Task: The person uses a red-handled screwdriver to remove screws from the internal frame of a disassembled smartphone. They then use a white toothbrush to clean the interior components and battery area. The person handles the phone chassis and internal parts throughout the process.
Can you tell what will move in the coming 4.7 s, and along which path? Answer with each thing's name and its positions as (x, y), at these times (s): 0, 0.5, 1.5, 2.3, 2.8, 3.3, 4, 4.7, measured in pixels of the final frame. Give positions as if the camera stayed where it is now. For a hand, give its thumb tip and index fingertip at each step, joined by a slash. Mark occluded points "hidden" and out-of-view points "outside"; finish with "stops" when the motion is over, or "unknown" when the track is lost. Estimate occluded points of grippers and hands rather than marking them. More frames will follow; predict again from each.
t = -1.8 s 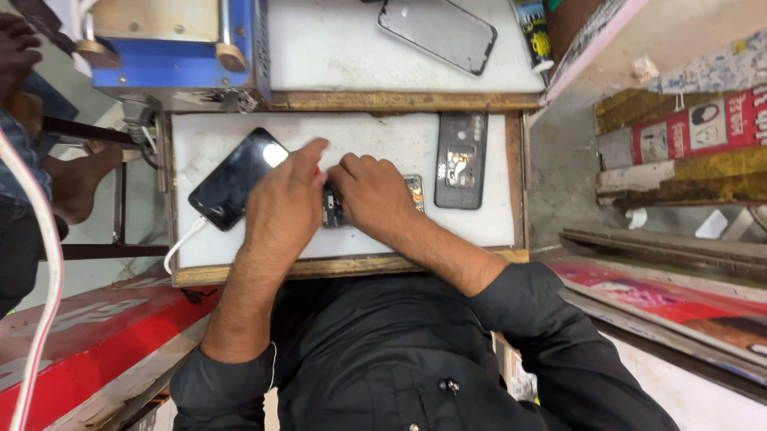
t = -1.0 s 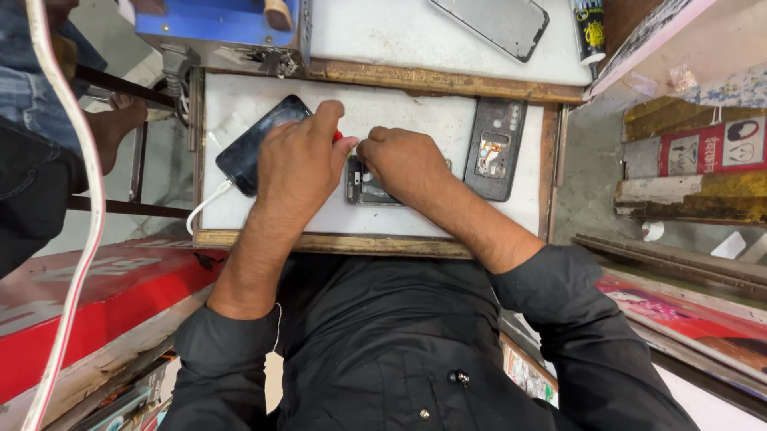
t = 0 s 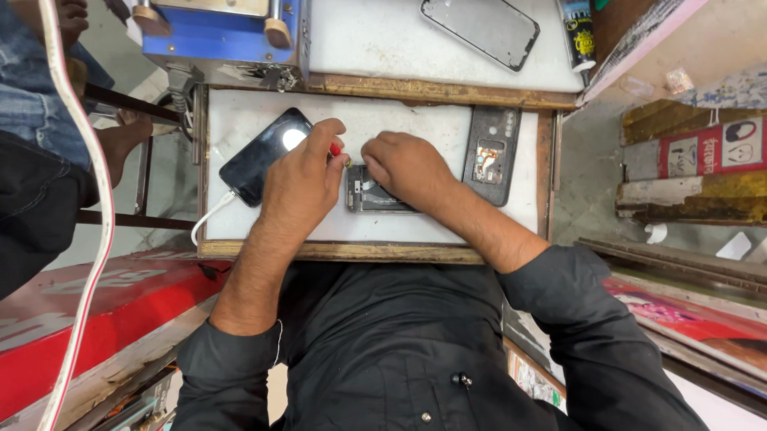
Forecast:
red-handled screwdriver: (336, 150) (336, 149) (339, 157) (310, 176) (324, 182) (331, 179) (341, 175) (344, 182)
left hand: (355, 149)/(341, 116) (352, 154)/(338, 128) (353, 163)/(347, 138) (328, 174)/(302, 151) (336, 183)/(321, 153) (353, 188)/(357, 164) (356, 179)/(346, 154) (346, 184)/(344, 161)
right hand: (363, 157)/(366, 152) (480, 165)/(488, 167) (375, 192)/(371, 169) (373, 178)/(375, 174) (505, 180)/(501, 165) (378, 252)/(366, 238) (367, 254)/(358, 241) (367, 253)/(359, 239)

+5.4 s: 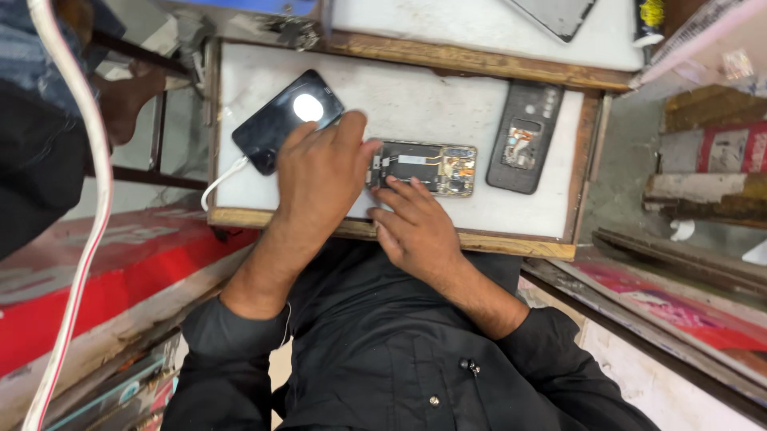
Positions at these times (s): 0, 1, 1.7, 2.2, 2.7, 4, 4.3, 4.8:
red-handled screwdriver: (363, 145) (323, 162) (309, 173) (314, 169) (323, 175) (373, 162) (354, 157) (347, 162)
left hand: (370, 149)/(367, 124) (344, 161)/(317, 137) (327, 169)/(300, 151) (334, 166)/(307, 147) (338, 173)/(314, 152) (370, 166)/(375, 143) (370, 167)/(367, 138) (361, 167)/(358, 144)
right hand: (381, 227)/(373, 212) (369, 171)/(369, 155) (377, 175)/(374, 158) (381, 174)/(378, 156) (484, 152)/(491, 144) (395, 231)/(386, 227) (395, 219)/(384, 200) (380, 202)/(375, 175)

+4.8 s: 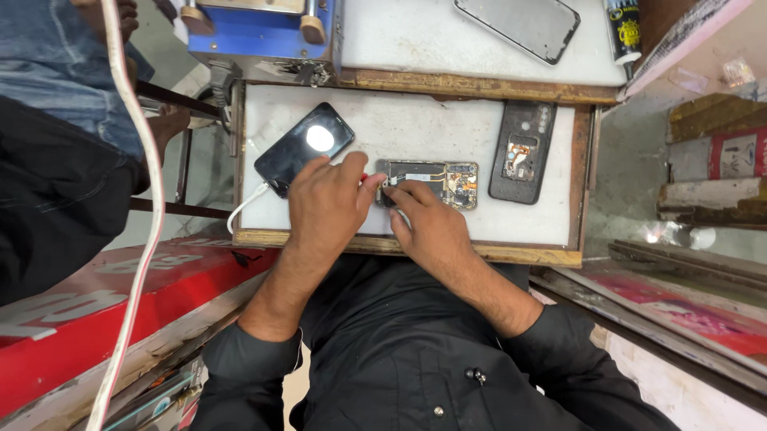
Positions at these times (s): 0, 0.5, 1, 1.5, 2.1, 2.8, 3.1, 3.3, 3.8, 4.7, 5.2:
red-handled screwdriver: (364, 178) (363, 177) (362, 175) (341, 188) (359, 201) (359, 207) (352, 207) stops
left hand: (376, 182)/(373, 162) (378, 180)/(378, 160) (375, 179)/(363, 153) (357, 189)/(340, 165) (371, 201)/(356, 185) (370, 208)/(359, 199) (364, 207)/(352, 198) (363, 207)/(351, 197) (361, 206)/(349, 198) (358, 209)/(344, 201) (360, 206)/(346, 193)
right hand: (395, 215)/(389, 191) (393, 212)/(390, 189) (390, 202)/(387, 183) (381, 199)/(380, 188) (380, 194)/(381, 182) (382, 192)/(385, 189) (383, 195)/(387, 191) (382, 194)/(388, 189) (384, 199)/(381, 191) (384, 195)/(382, 189) (376, 197)/(378, 189)

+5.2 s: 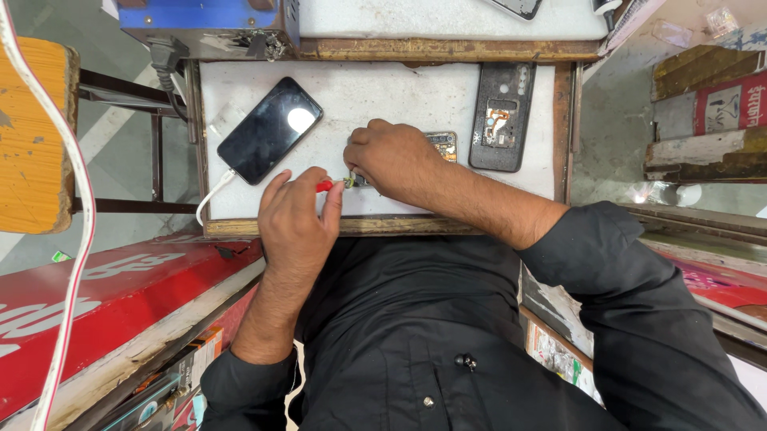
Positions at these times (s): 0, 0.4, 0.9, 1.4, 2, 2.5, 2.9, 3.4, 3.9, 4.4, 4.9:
red-handled screwdriver: (326, 186) (352, 187) (351, 184) (341, 184) (340, 176) (337, 171) stops
left hand: (340, 185)/(322, 173) (349, 189)/(349, 175) (351, 191)/(342, 174) (341, 189)/(341, 169) (348, 179)/(340, 155) (351, 180)/(351, 155) (350, 175)/(341, 150) (344, 172)/(341, 153) (347, 171)/(340, 154) (350, 166)/(330, 150) (354, 168)/(333, 148)
right hand: (357, 174)/(358, 166) (360, 174)/(354, 159) (363, 173)/(355, 165) (370, 167)/(370, 160) (400, 230)/(395, 220) (392, 224)/(387, 213) (394, 220)/(390, 210) (394, 215)/(391, 206) (393, 215)/(389, 206) (381, 199)/(377, 187) (383, 195)/(379, 186)

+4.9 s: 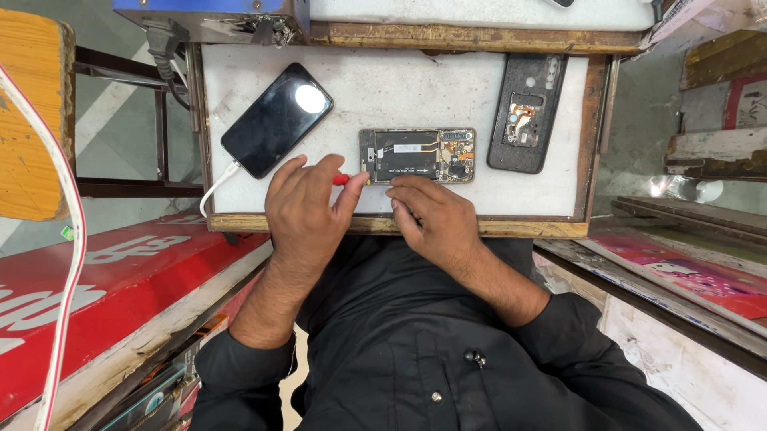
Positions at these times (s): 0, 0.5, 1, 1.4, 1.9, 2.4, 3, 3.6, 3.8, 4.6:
red-handled screwdriver: (343, 180) (370, 178) (359, 176) (371, 175) (368, 174) (357, 171) (361, 172) hidden hidden (347, 161)
left hand: (367, 177)/(344, 158) (370, 187)/(368, 167) (372, 180)/(361, 163) (371, 183)/(369, 161) (378, 180)/(372, 162) (366, 180)/(369, 157) (369, 183)/(366, 163) (364, 185)/(369, 163) (371, 187)/(370, 163) (365, 159)/(344, 140)

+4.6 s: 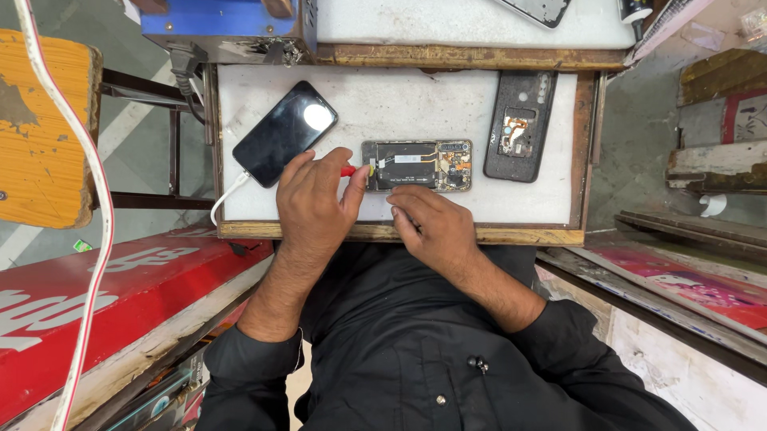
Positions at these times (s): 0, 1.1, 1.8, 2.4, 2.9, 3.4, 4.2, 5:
red-handled screwdriver: (349, 171) (368, 162) hidden hidden (374, 162) (372, 184) (335, 154) (335, 154)
left hand: (367, 169)/(347, 151) (376, 170)/(369, 149) (376, 167)/(380, 147) (376, 168)/(376, 151) (377, 169)/(372, 143) (383, 185)/(357, 156) (376, 183)/(358, 148) (377, 176)/(369, 150)
right hand: (396, 210)/(392, 199) (395, 210)/(391, 199) (396, 210)/(391, 199) (396, 210)/(392, 200) (395, 212)/(390, 200) (418, 191)/(418, 181) (463, 188)/(455, 176) (460, 187)/(456, 175)

